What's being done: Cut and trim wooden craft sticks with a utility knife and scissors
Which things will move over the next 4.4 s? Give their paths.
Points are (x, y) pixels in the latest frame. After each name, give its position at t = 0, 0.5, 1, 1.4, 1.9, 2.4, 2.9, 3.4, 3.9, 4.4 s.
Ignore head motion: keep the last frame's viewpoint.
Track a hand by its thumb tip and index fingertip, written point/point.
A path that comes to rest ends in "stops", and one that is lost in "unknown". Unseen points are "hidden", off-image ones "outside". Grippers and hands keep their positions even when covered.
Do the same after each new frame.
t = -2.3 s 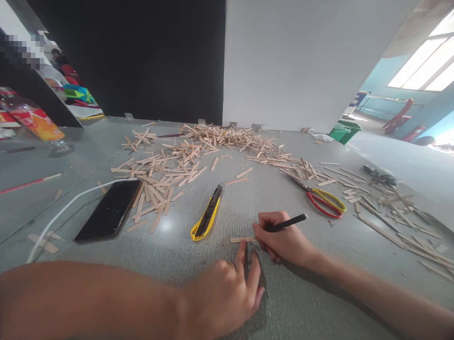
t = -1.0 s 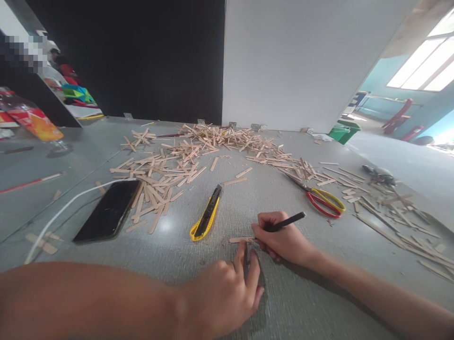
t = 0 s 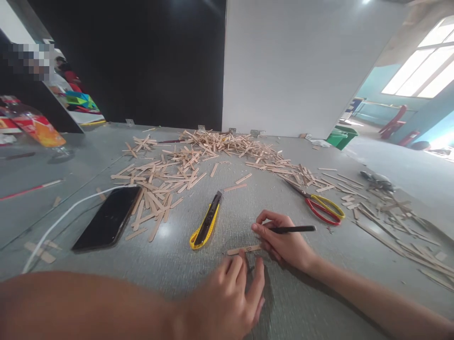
black pen: (287, 230) (257, 203) (249, 190) stops
yellow utility knife: (207, 222) (207, 222) (202, 222) (271, 214) (299, 208) (310, 226) (300, 239) (300, 238) (301, 242) (304, 248)
wooden craft stick with pen markings: (244, 249) (250, 248) (248, 244) (248, 244) (249, 243) (251, 243) (253, 244) stops
left hand: (263, 292)/(260, 259) (263, 294)/(257, 260) (261, 297)/(257, 256) (261, 295)/(256, 256) (262, 294)/(257, 255) (262, 293)/(257, 251) (261, 293)/(261, 251) (261, 294)/(263, 250) (260, 296)/(264, 257) (264, 305)/(263, 266)
right hand: (251, 224)/(258, 233) (276, 203)/(268, 187) (215, 208)/(209, 212) (248, 204)/(257, 197) (270, 203)/(269, 207) (260, 223)/(265, 229) (254, 233)/(259, 244) (253, 234)/(258, 244) (253, 234)/(262, 248) (254, 235)/(268, 251)

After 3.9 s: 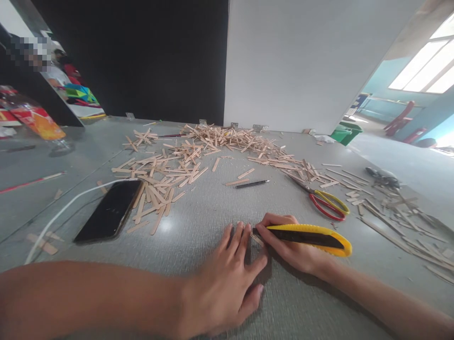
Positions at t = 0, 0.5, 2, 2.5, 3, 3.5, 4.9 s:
yellow utility knife: (306, 236) (309, 243) (307, 237) (305, 235) (309, 241) (312, 244) (314, 234)
left hand: (263, 289)/(266, 251) (267, 298)/(265, 260) (264, 300)/(268, 254) (265, 303)/(269, 254) (279, 331)/(272, 247) (274, 328)/(271, 246) (267, 299)/(262, 237)
right hand: (256, 228)/(265, 242) (258, 229)/(271, 245) (258, 228)/(263, 240) (256, 226)/(268, 242) (257, 231)/(270, 244) (259, 232)/(276, 244) (264, 216)/(271, 232)

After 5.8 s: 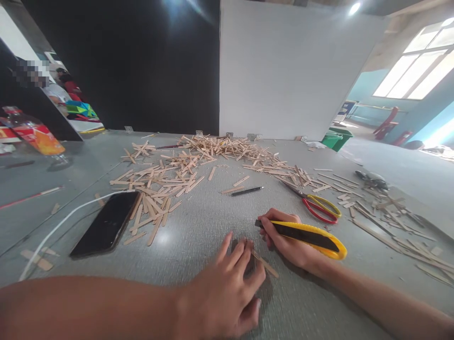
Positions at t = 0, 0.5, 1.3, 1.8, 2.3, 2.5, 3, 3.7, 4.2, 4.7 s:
yellow utility knife: (304, 235) (304, 243) (294, 237) (293, 238) (293, 239) (293, 238) (294, 239) (296, 247) stops
wooden craft stick with pen markings: (263, 262) (253, 247) stops
left hand: (260, 301)/(259, 262) (260, 295)/(257, 249) (259, 295)/(263, 253) (260, 295)/(262, 249) (260, 294)/(262, 251) (260, 293)/(262, 250) (260, 295)/(262, 250) (267, 316)/(260, 259) (265, 311)/(259, 260) (263, 306)/(258, 261)
right hand: (260, 218)/(261, 231) (255, 235)/(259, 245) (251, 236)/(250, 242) (251, 235)/(249, 241) (251, 236)/(249, 241) (250, 235)/(249, 241) (251, 236)/(249, 241) (252, 241)/(255, 249) (250, 239)/(262, 249) (251, 238)/(264, 248)

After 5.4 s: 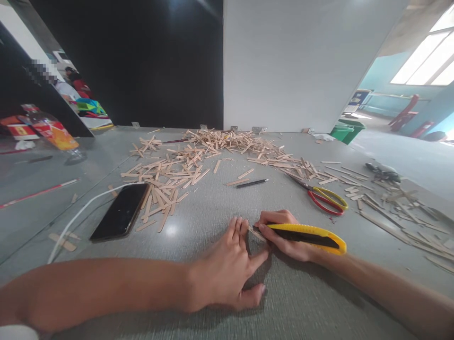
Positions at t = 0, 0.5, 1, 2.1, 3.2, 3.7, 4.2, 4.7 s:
yellow utility knife: (303, 235) (306, 236) (303, 234) (300, 235) (301, 235) (303, 232) (309, 221) (304, 216)
wooden craft stick with pen markings: (256, 234) (259, 235) (257, 234) (257, 235) (256, 234) (258, 235) (254, 238) (248, 250)
left hand: (266, 291)/(265, 246) (264, 294)/(267, 248) (266, 296)/(268, 248) (266, 296)/(267, 248) (264, 291)/(267, 248) (262, 288)/(269, 246) (253, 264)/(262, 241) (229, 260)/(238, 258)
right hand: (256, 227)/(270, 238) (259, 224)/(263, 237) (256, 225)/(257, 233) (256, 227)/(256, 234) (256, 230)/(265, 238) (256, 226)/(271, 239) (266, 207)/(267, 221) (263, 205)/(268, 220)

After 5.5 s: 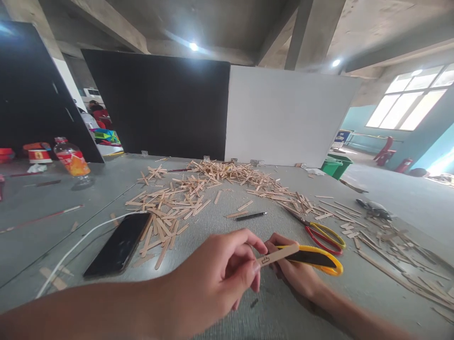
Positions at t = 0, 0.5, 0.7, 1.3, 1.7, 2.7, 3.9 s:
yellow utility knife: (309, 257) (311, 257) (312, 258) (304, 258) (305, 258) (310, 275) (308, 271)
wooden craft stick with pen markings: (275, 256) (278, 257) (277, 258) (258, 273) (254, 267) (261, 267) (264, 269)
left hand: (262, 263)/(267, 264) (259, 261)/(267, 247) (260, 267)/(271, 252) (265, 311)/(269, 286) (258, 303)/(262, 291) (269, 324)/(277, 285) (271, 329)/(280, 284)
right hand: (265, 244)/(272, 262) (266, 245)/(275, 263) (267, 245)/(275, 262) (265, 244)/(270, 261) (265, 243)/(269, 260) (263, 258)/(272, 273) (263, 256)/(277, 274)

